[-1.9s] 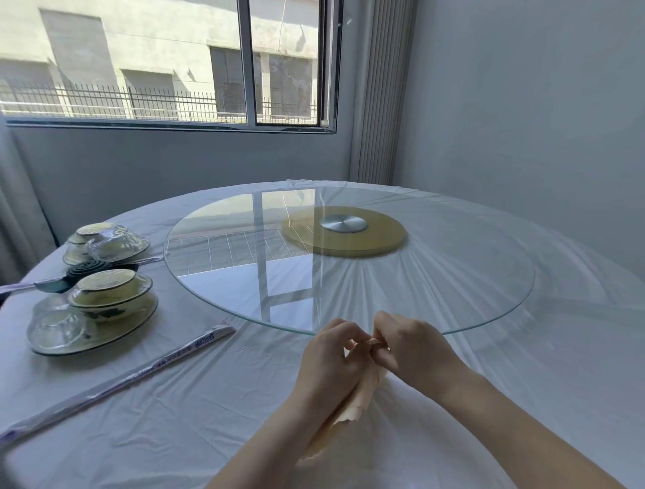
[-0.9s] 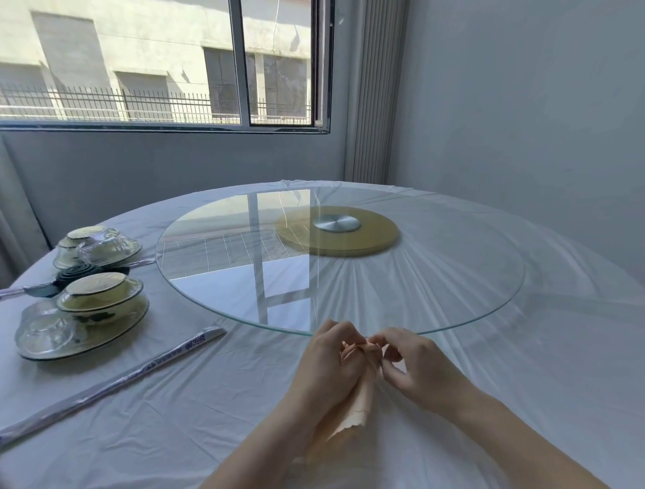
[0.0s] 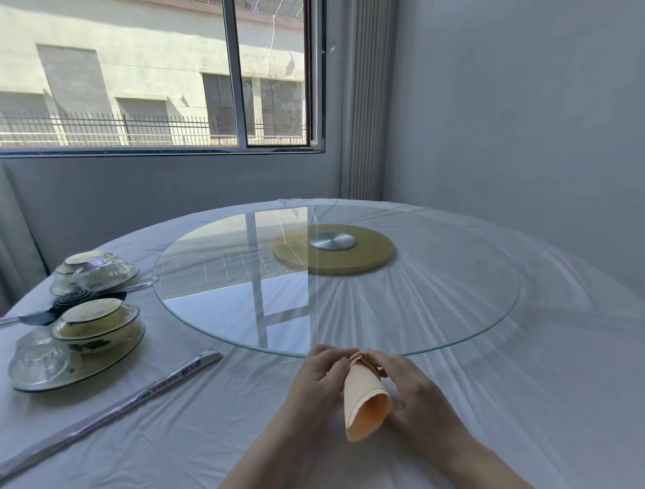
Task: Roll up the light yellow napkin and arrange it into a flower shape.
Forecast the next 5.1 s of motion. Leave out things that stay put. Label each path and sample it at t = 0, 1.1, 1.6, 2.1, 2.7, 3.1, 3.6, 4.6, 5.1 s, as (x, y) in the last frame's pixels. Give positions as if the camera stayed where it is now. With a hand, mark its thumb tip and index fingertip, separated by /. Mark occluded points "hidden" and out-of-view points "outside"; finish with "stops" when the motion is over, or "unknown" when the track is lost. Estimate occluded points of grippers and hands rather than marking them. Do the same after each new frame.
light yellow cloth napkin: (365, 396) (385, 402) (390, 425) (382, 423) (386, 451) (382, 445) (383, 443) (390, 455) (388, 457)
left hand: (347, 358)/(368, 356) (342, 359)/(356, 360) (395, 343)/(370, 343) (351, 366)/(343, 349) (364, 377)/(386, 378) (351, 403)/(385, 398) (369, 406)/(358, 362) (381, 403)/(387, 397) (361, 386)/(369, 396)
right hand: (370, 396)/(360, 346) (414, 412)/(411, 361) (370, 365)/(378, 369) (399, 375)/(417, 367) (391, 362)/(391, 350) (407, 377)/(386, 395) (405, 376)/(400, 367) (420, 416)/(417, 389) (421, 441)/(417, 403)

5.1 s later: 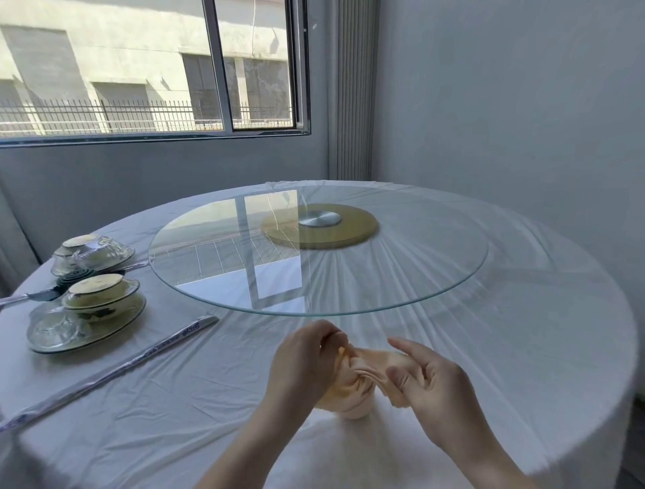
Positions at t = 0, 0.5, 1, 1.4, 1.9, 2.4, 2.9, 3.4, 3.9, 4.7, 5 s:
light yellow cloth napkin: (358, 380) (358, 373) (370, 361) (369, 372) (358, 368) (346, 375) (344, 376) (344, 380) (354, 373) (375, 367) (379, 368)
left hand: (337, 330)/(345, 338) (336, 331)/(345, 320) (387, 384)/(350, 313) (376, 402)/(354, 343) (372, 384)/(358, 352) (357, 403)/(337, 342) (362, 409)/(354, 394) (321, 423)/(329, 419) (371, 389)/(348, 336) (365, 384)/(352, 367) (366, 387)/(355, 366)
right hand: (386, 368)/(383, 339) (386, 340)/(386, 350) (374, 325)/(366, 316) (375, 337)/(377, 332) (357, 342)/(363, 342) (329, 404)/(328, 330) (331, 403)/(335, 324) (330, 405)/(336, 320) (358, 358)/(347, 332) (384, 337)/(365, 328) (385, 313)/(368, 350)

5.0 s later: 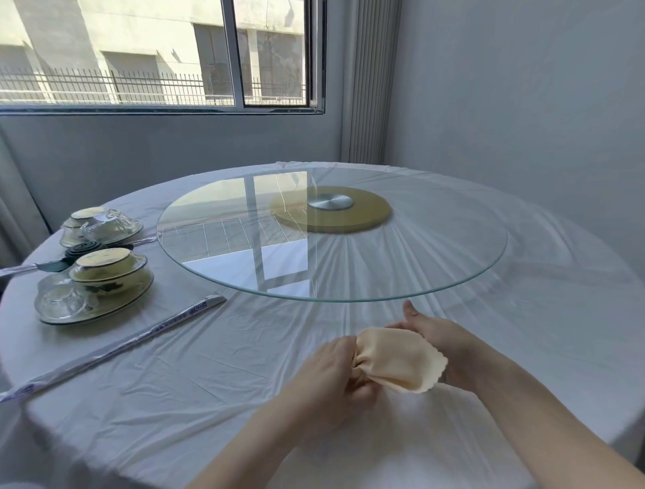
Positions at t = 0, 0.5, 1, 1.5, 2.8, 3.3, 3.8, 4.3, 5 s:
light yellow cloth napkin: (391, 360) (391, 363) (374, 364) (376, 359) (376, 388) (363, 351) (350, 359) (360, 361) (332, 355)
left hand: (376, 379)/(365, 356) (376, 389)/(359, 359) (380, 385)/(372, 317) (373, 389)/(376, 339) (385, 410)/(367, 344) (360, 363)/(352, 319) (342, 324)/(330, 310) (369, 376)/(344, 361) (349, 371)/(313, 300)
right hand: (399, 303)/(378, 340) (368, 335)/(362, 324) (371, 325)/(363, 315) (373, 379)/(388, 376) (377, 389)/(361, 345) (364, 348)/(362, 347) (352, 352)/(368, 350) (356, 331)/(365, 343) (335, 354)/(324, 339)

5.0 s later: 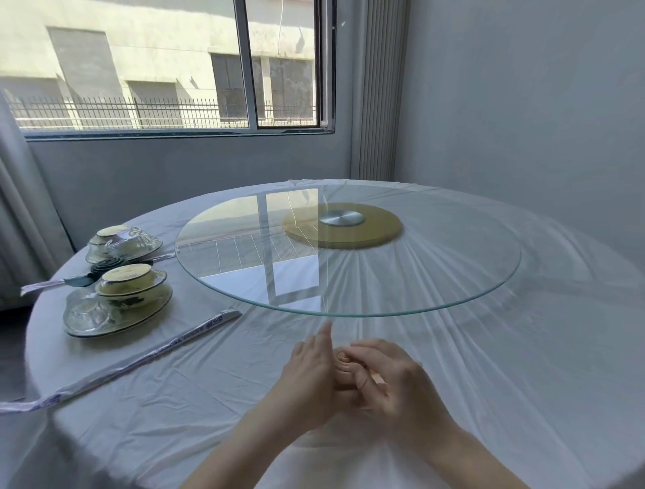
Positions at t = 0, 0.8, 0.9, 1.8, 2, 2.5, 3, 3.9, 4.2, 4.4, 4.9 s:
light yellow cloth napkin: (347, 369) (334, 378) (334, 380) (344, 381) (351, 380) (364, 380) (359, 378) (331, 379) (324, 380) (323, 382) (340, 381)
left hand: (364, 387)/(327, 314) (293, 366)/(314, 365) (290, 368)/(310, 365) (326, 389)/(348, 366) (329, 382)/(347, 369) (371, 382)/(360, 365) (362, 382)/(359, 322) (298, 358)/(290, 372) (287, 354)/(279, 374) (284, 366)/(276, 381) (325, 346)/(321, 327)
right hand: (350, 368)/(338, 353) (323, 384)/(317, 366) (324, 382)/(319, 368) (326, 409)/(335, 314) (350, 358)/(355, 306) (367, 352)/(376, 359) (360, 353)/(354, 337) (324, 384)/(322, 364) (317, 381)/(315, 372) (314, 379)/(310, 357) (371, 325)/(363, 320)

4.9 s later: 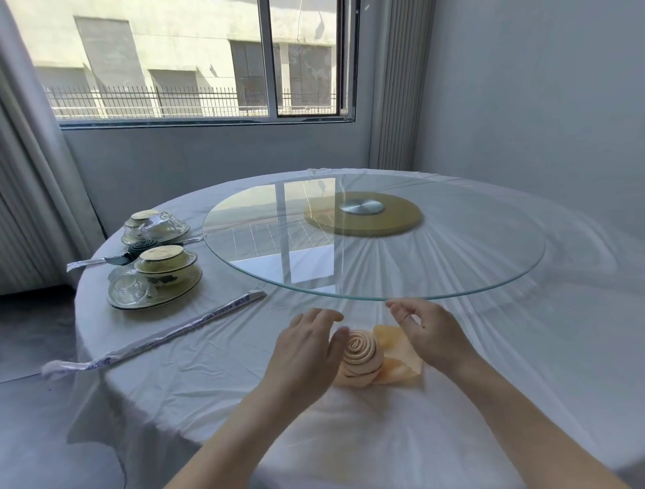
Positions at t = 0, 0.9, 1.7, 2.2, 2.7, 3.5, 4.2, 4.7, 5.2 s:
light yellow cloth napkin: (362, 357) (377, 354) (363, 356) (359, 351) (352, 351) (351, 352) (362, 357) (366, 358) (302, 338)
left hand: (349, 324)/(344, 307) (384, 355)/(372, 328) (342, 337)/(318, 313) (355, 325)/(344, 333) (332, 329)/(319, 339) (320, 349)/(317, 352) (353, 324)/(343, 333) (365, 338)/(353, 350) (296, 318)/(287, 318)
right hand: (392, 307)/(384, 303) (405, 336)/(414, 343) (370, 335)/(363, 321) (344, 350)/(338, 334) (328, 360)/(339, 336) (331, 370)/(336, 338) (391, 330)/(398, 321) (383, 327)/(387, 338) (298, 308)/(308, 311)

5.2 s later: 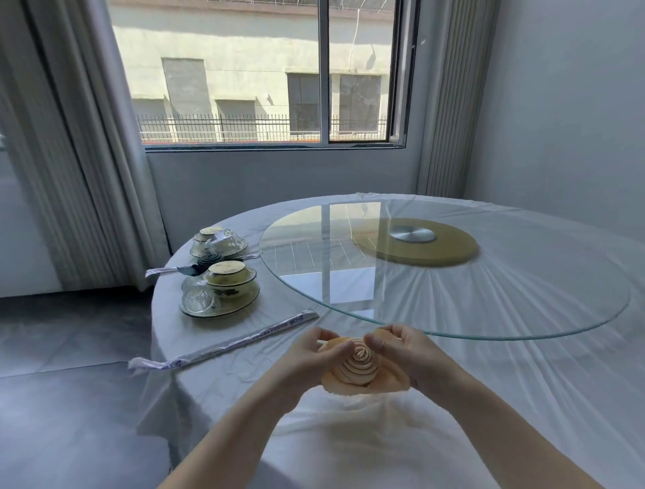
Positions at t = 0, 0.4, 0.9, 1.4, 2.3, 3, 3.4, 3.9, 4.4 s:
light yellow cloth napkin: (360, 366) (275, 350) (264, 343) (271, 345) (251, 355) (256, 348) (261, 346) (274, 346) (265, 347)
left hand: (357, 345)/(344, 344) (258, 329)/(265, 347) (265, 343)/(259, 320) (275, 343)/(266, 321) (224, 379)/(237, 361) (242, 371)/(244, 330) (262, 356)/(249, 319) (279, 346)/(263, 318) (272, 350)/(256, 319)
right hand: (359, 336)/(366, 339) (274, 333)/(273, 335) (258, 330)/(271, 336) (298, 313)/(305, 323) (250, 357)/(247, 332) (245, 360)/(255, 314) (293, 315)/(295, 313) (294, 323)/(301, 325) (282, 313)/(286, 309)

